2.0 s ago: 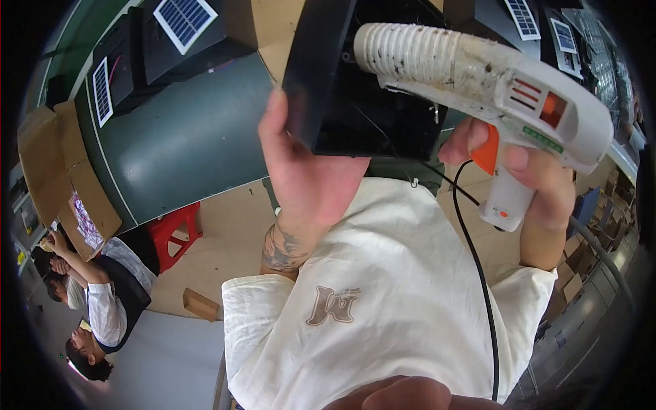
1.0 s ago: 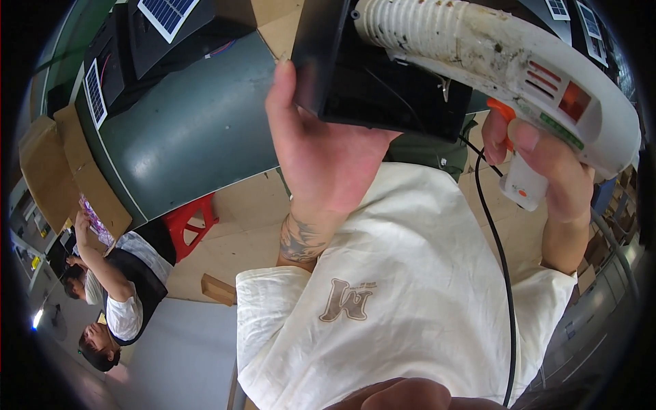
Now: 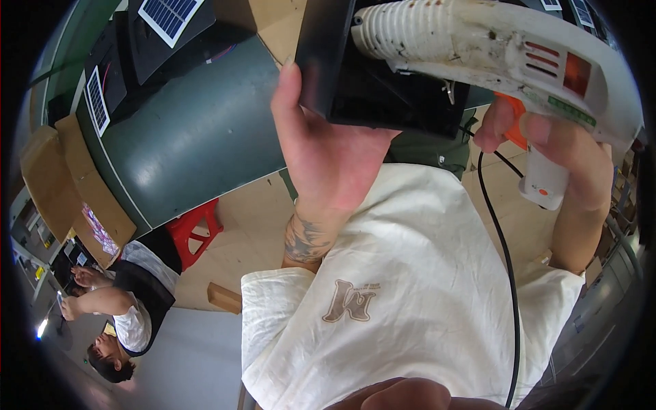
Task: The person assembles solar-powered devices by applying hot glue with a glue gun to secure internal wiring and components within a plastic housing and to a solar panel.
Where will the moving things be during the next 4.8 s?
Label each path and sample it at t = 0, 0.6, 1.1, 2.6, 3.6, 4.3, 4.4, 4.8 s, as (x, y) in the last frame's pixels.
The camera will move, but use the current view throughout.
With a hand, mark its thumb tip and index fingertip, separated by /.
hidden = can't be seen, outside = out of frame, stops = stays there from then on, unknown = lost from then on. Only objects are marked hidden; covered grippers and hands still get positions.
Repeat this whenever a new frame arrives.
white hot glue gun: (512, 56) (584, 143) (544, 106) (547, 152) (531, 144) (526, 149) (525, 151) (529, 156)
black plastic housing: (379, 59) outside hidden hidden hidden hidden hidden hidden
small white-edged solar panel: hidden hidden hidden hidden (372, 40) (389, 51) (399, 56) outside
left hand: (277, 73)/(338, 27) (128, 84)/outside unknown
right hand: (534, 120)/(509, 109) (585, 190)/(562, 123) (548, 146)/(519, 96) (540, 186)/(532, 149) (531, 187)/(508, 174) (523, 193)/(501, 178) (522, 195)/(500, 179) (522, 200)/(501, 191)

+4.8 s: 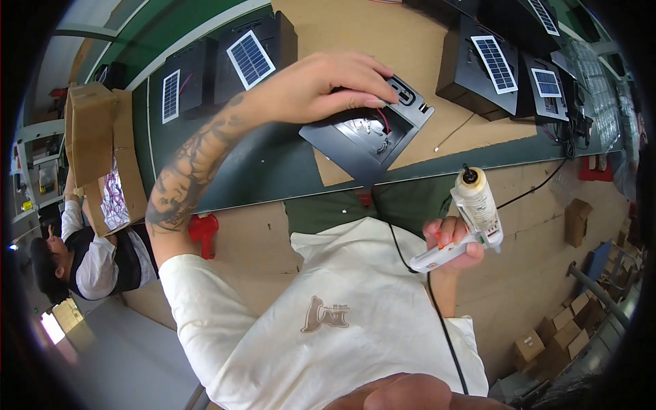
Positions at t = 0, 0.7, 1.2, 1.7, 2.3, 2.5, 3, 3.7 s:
white hot glue gun: (479, 212) (461, 154) (470, 165) (452, 129) (462, 123) (465, 119) (463, 125) (460, 127)
black plastic housing: (369, 130) (354, 114) (361, 113) stops
small white-edged solar panel: (364, 94) (353, 73) (363, 55) (359, 59) (351, 60) (332, 66) stops
left hand: (369, 105)/(392, 96) (331, 94)/(342, 67) (335, 64)/(345, 46) (338, 68)/(352, 50) (341, 70)/(353, 51) (333, 73)/(341, 51) (343, 69)/(350, 45) (343, 67)/(352, 44)
right hand: (472, 248)/(453, 240) (451, 212)/(431, 205) (480, 214)/(456, 166) (462, 174)/(444, 129) (469, 172)/(454, 131) (475, 171)/(460, 131) (486, 170)/(463, 132) (478, 174)/(462, 131)

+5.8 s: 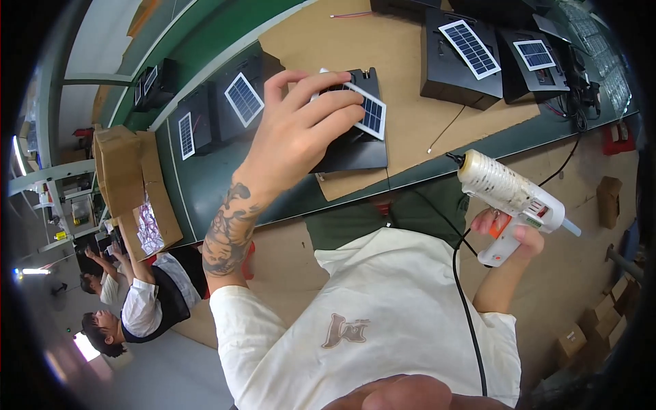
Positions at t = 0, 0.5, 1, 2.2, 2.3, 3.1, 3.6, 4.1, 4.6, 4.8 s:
white hot glue gun: (512, 192) (504, 191) (508, 180) (505, 188) (504, 188) (505, 193) (514, 179) (519, 178) (498, 118) (490, 111)
black plastic housing: (346, 121) (346, 121) (346, 121) (346, 121) (346, 121) (346, 121) (342, 124) (333, 112) (354, 128) (357, 134)
small white-edged solar panel: (356, 106) (355, 111) (342, 123) (333, 128) (333, 128) (341, 127) (342, 128) hidden hidden hidden
left hand: (330, 115)/(356, 109) (328, 118)/(358, 109) (324, 139)/(342, 123) (318, 124)/(339, 109) (318, 124)/(340, 109) (341, 153)/(349, 122) (391, 174)/(366, 122) (303, 146)/(303, 113) (283, 132)/(328, 111) (288, 164)/(324, 136)
right hand: (519, 232)/(502, 195) (513, 230)/(493, 217) (516, 221)/(497, 213) (511, 225)/(492, 215) (511, 225)/(492, 215) (508, 232)/(491, 221) (518, 222)/(501, 210) (520, 222)/(504, 210) (503, 194)/(477, 173) (488, 180)/(460, 153)

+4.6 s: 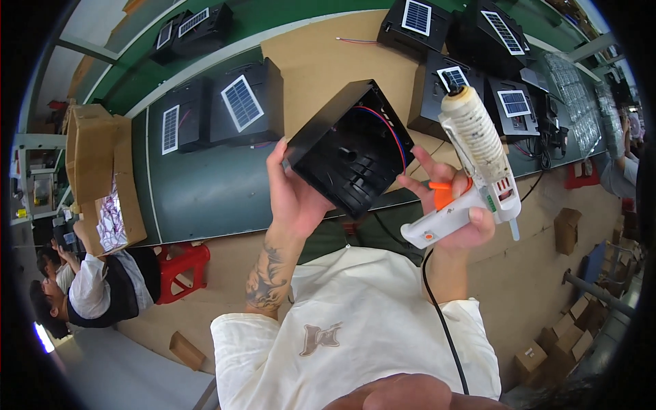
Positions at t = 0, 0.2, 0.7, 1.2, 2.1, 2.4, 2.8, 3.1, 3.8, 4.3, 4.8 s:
white hot glue gun: (480, 156) (473, 150) (498, 124) (485, 79) (459, 191) (438, 184) (432, 187) (430, 191) (437, 198) (439, 198) (422, 196)
black plastic housing: (348, 149) (350, 154) (364, 173) (370, 194) (350, 165) (354, 164) (350, 168) (349, 167) (348, 167) (349, 167) (365, 175)
left hand: (281, 142)/(326, 129) (282, 174)/(318, 153) (290, 174)/(330, 158) (305, 187)/(340, 174) (291, 163)/(335, 148) (292, 165)/(334, 148) (292, 169)/(332, 153) (292, 171)/(333, 155) (290, 173)/(328, 155) (290, 174)/(329, 157) (290, 181)/(325, 164)
right hand: (477, 217)/(457, 199) (466, 205)/(444, 181) (495, 183)/(475, 150) (511, 131)/(476, 106) (480, 238)/(447, 178) (445, 227)/(426, 183) (439, 227)/(420, 185) (431, 232)/(419, 203) (434, 241)/(426, 219) (426, 252)/(420, 235) (428, 234)/(414, 218)

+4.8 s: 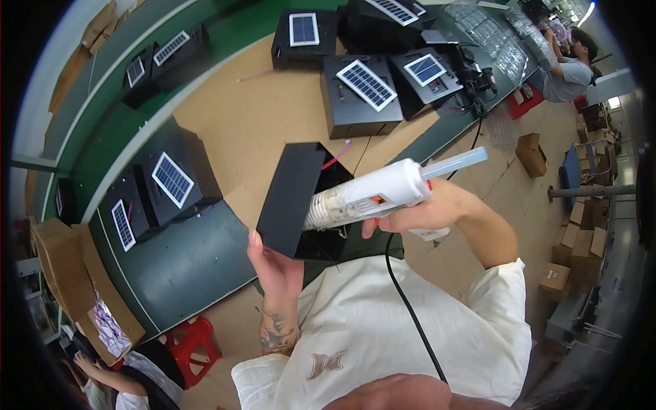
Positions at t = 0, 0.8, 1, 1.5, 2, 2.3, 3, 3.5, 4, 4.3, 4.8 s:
white hot glue gun: (367, 197) (392, 175) (397, 177) (398, 164) (403, 161) (401, 167) (398, 156) (417, 164) (411, 195) (408, 199) (405, 199)
black plastic housing: (304, 202) outside outside outside outside outside outside hidden hidden hidden hidden
black plastic housing with solar panel: (180, 56) (180, 56) (180, 56) (203, 46) (234, 71) (234, 77) stops
black plastic housing: (139, 79) (139, 79) (139, 79) (139, 79) (139, 79) (139, 79) (143, 42) (266, 196) (279, 196) stops
small white-edged solar panel: (135, 71) (135, 71) (135, 71) (135, 71) (135, 71) (135, 71) (131, 38) (270, 201) stops
left hand: (242, 232)/(268, 203) outside outside (210, 61)/(222, 12) (251, 91)/(246, 35) (194, 24)/(167, 12) (150, 54)/outside (303, 235)/(283, 171) (291, 239)/(292, 180) (281, 231)/(284, 175) (284, 231)/(287, 179)
right hand: (387, 230)/(368, 221) (415, 200)/(370, 188) (418, 200)/(380, 201) (416, 184)/(386, 192) (420, 187)/(392, 185) (419, 187)/(395, 195) (414, 187)/(390, 184) (430, 200)/(410, 199) (428, 225)/(402, 216) (423, 230)/(398, 222) (420, 229)/(398, 226)

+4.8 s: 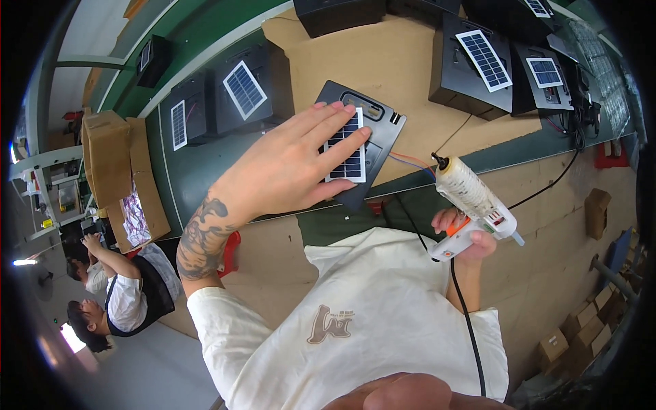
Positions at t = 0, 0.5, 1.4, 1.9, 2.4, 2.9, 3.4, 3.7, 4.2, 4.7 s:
white hot glue gun: (477, 198) (476, 203) (475, 208) (479, 160) (460, 151) (469, 153) (478, 152) (467, 146) (431, 102) (446, 131)
small white-edged solar panel: (344, 146) (357, 141) (357, 108) (369, 80) (376, 83) stops
left hand: (344, 182)/(366, 129) (360, 172)/(370, 130) (345, 113)/(356, 98) (344, 103)/(340, 77) (341, 107)/(349, 82) stops
right hand: (478, 237)/(458, 223) (476, 246)/(458, 226) (477, 253)/(457, 226) (492, 221)/(469, 195) (472, 204)/(462, 173) (474, 207)/(472, 164) (483, 209)/(483, 156) (472, 203)/(473, 147) (447, 147)/(461, 153) (469, 176)/(458, 151)

